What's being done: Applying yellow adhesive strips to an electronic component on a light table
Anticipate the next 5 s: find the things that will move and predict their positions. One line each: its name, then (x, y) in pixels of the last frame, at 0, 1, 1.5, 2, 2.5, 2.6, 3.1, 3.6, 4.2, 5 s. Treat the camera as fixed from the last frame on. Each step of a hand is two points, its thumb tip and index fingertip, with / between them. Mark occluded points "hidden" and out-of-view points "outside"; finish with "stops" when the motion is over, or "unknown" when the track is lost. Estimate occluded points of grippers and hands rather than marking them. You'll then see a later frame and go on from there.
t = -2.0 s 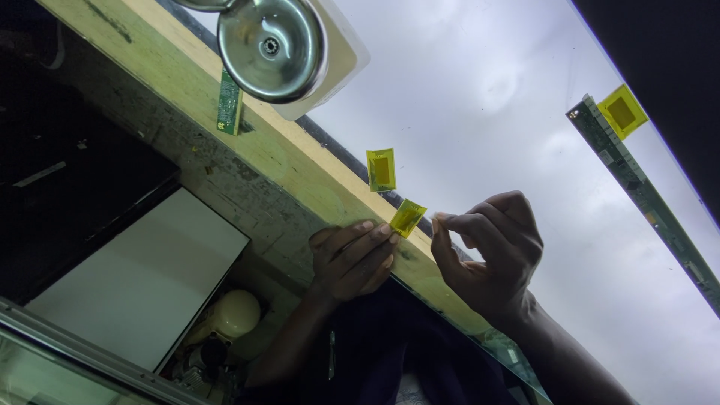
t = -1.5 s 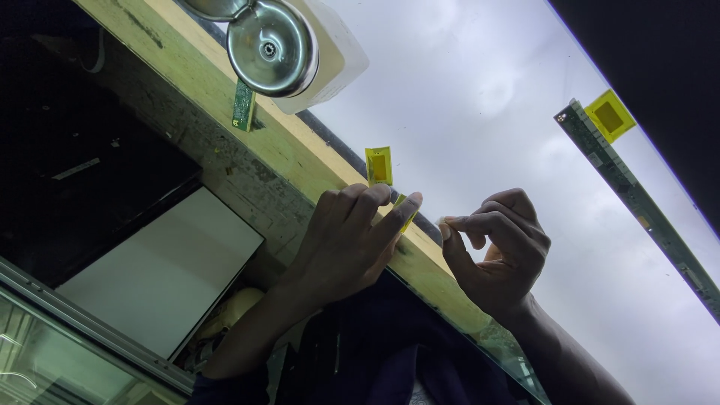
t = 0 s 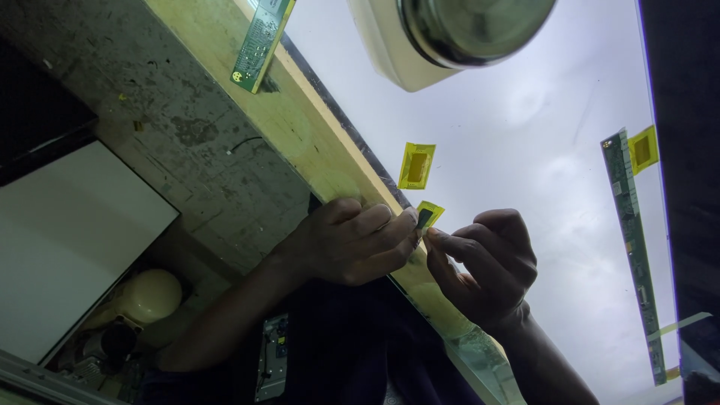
left hand: (395, 233)/(403, 233) (395, 229)/(393, 231) (405, 241)/(397, 241) (407, 240)/(399, 240) (407, 240)/(398, 242) (405, 240)/(396, 242) (409, 242)/(402, 241) stops
right hand: (426, 239)/(431, 243) (442, 238)/(443, 247) (424, 234)/(428, 245) (426, 239)/(433, 249) (430, 244)/(433, 251) (424, 234)/(429, 246) (425, 232)/(431, 245) (434, 241)/(438, 246) (430, 230)/(433, 240) (435, 230)/(436, 236)

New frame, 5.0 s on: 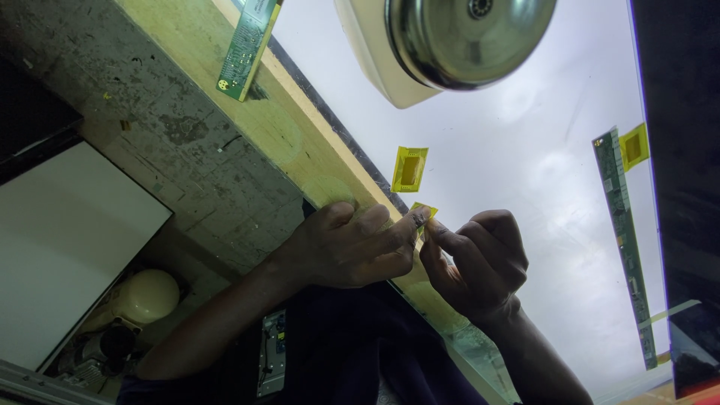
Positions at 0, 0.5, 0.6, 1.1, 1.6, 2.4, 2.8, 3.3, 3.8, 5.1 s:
small white cotton wad: (426, 222) (425, 225) (434, 228) (434, 226) (431, 222) (433, 221) (430, 221) (429, 220) (420, 231) (424, 236)

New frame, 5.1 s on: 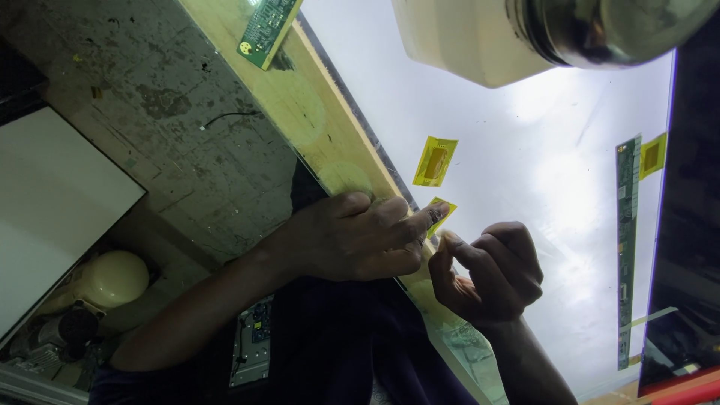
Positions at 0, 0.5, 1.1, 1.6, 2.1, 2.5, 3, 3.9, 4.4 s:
small white cotton wad: (442, 234) (440, 238) (448, 236) (437, 232) (439, 239) (439, 235) (438, 235) (460, 231) (454, 232)
right hand: (442, 238)/(446, 248) (447, 239)/(447, 253) (458, 237)/(455, 249) (440, 234)/(445, 241) (446, 240)/(447, 251) (443, 236)/(445, 247) (442, 237)/(444, 244) (467, 233)/(466, 248) (465, 231)/(464, 248)

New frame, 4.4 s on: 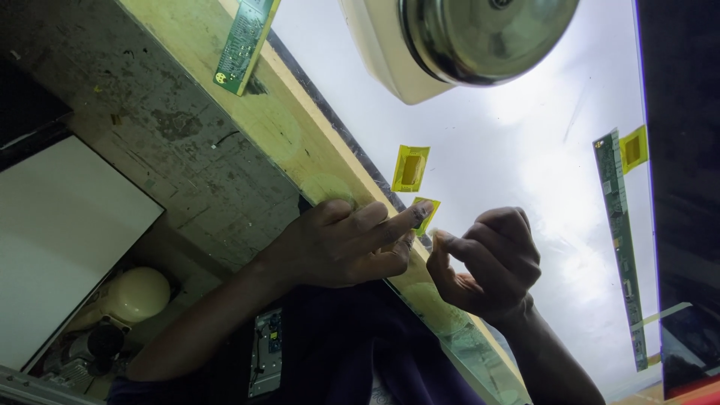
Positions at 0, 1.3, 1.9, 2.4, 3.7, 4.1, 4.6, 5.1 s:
small white cotton wad: (433, 233) (432, 222) (450, 215) (444, 211) stops
right hand: (443, 232)/(444, 249) (438, 222)/(442, 236) (459, 215)/(459, 230) (454, 212)/(451, 227) (450, 207)/(452, 225) (443, 209)/(445, 223) (447, 210)/(449, 221) (450, 209)/(449, 221)

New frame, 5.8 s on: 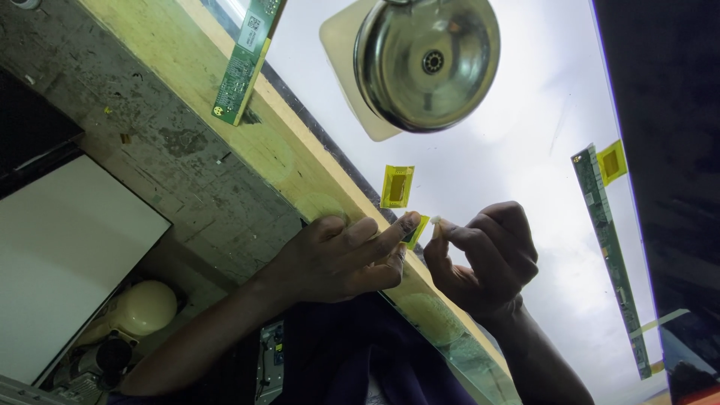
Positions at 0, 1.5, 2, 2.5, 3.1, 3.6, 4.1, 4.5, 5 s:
small white cotton wad: (435, 220) (435, 233) (427, 238) (426, 239) (414, 253) (416, 253) (434, 250) (444, 249) (454, 254)
left hand: (383, 251)/(390, 258) (374, 249)/(395, 253) (380, 251)/(394, 254) (379, 251)/(395, 254) (390, 253)/(391, 255) (390, 250)/(392, 254) (383, 250)/(394, 259) (376, 257)/(398, 250) (409, 258)/(426, 230)
right hand: (443, 222)/(442, 241) (434, 240)/(441, 252) (431, 241)/(435, 256) (431, 245)/(435, 259) (417, 257)/(424, 271) (419, 260)/(428, 274) (438, 256)/(444, 269) (446, 255)/(456, 260) (452, 260)/(462, 264)

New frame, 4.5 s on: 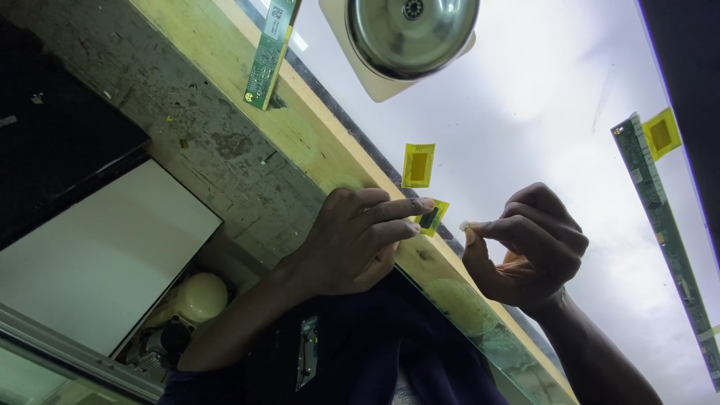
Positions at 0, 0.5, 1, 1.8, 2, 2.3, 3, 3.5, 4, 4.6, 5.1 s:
yellow film strip with dark chip: (430, 216) (435, 220) (433, 217) (413, 199) (390, 182) stops
yellow film strip with dark chip: (419, 165) (419, 165) (414, 171) (369, 199) (354, 205) (456, 242) (447, 203) (438, 203) stops
small white cotton wad: (465, 226) (474, 230) (482, 231) (401, 276) (409, 247) (489, 276) (475, 250) (440, 282) (439, 219) (436, 218) (453, 223)
left hand: (396, 235)/(416, 226) (430, 237)/(444, 206) (399, 200)/(419, 129) (373, 218)/(367, 169) (359, 223)/(346, 173) (454, 254)/(456, 218) (427, 233)/(438, 217) (421, 221)/(433, 216) (408, 216)/(429, 207) (403, 219)/(426, 216) (412, 234)/(419, 229)
right hand: (466, 231)/(478, 238) (472, 235)/(483, 240) (488, 226)/(496, 242) (403, 278)/(413, 288) (412, 244)/(420, 260) (500, 284)/(495, 276) (479, 251)/(484, 262) (440, 284)/(444, 290) (443, 215)/(446, 228) (440, 219)/(441, 228) (457, 219)/(460, 237)

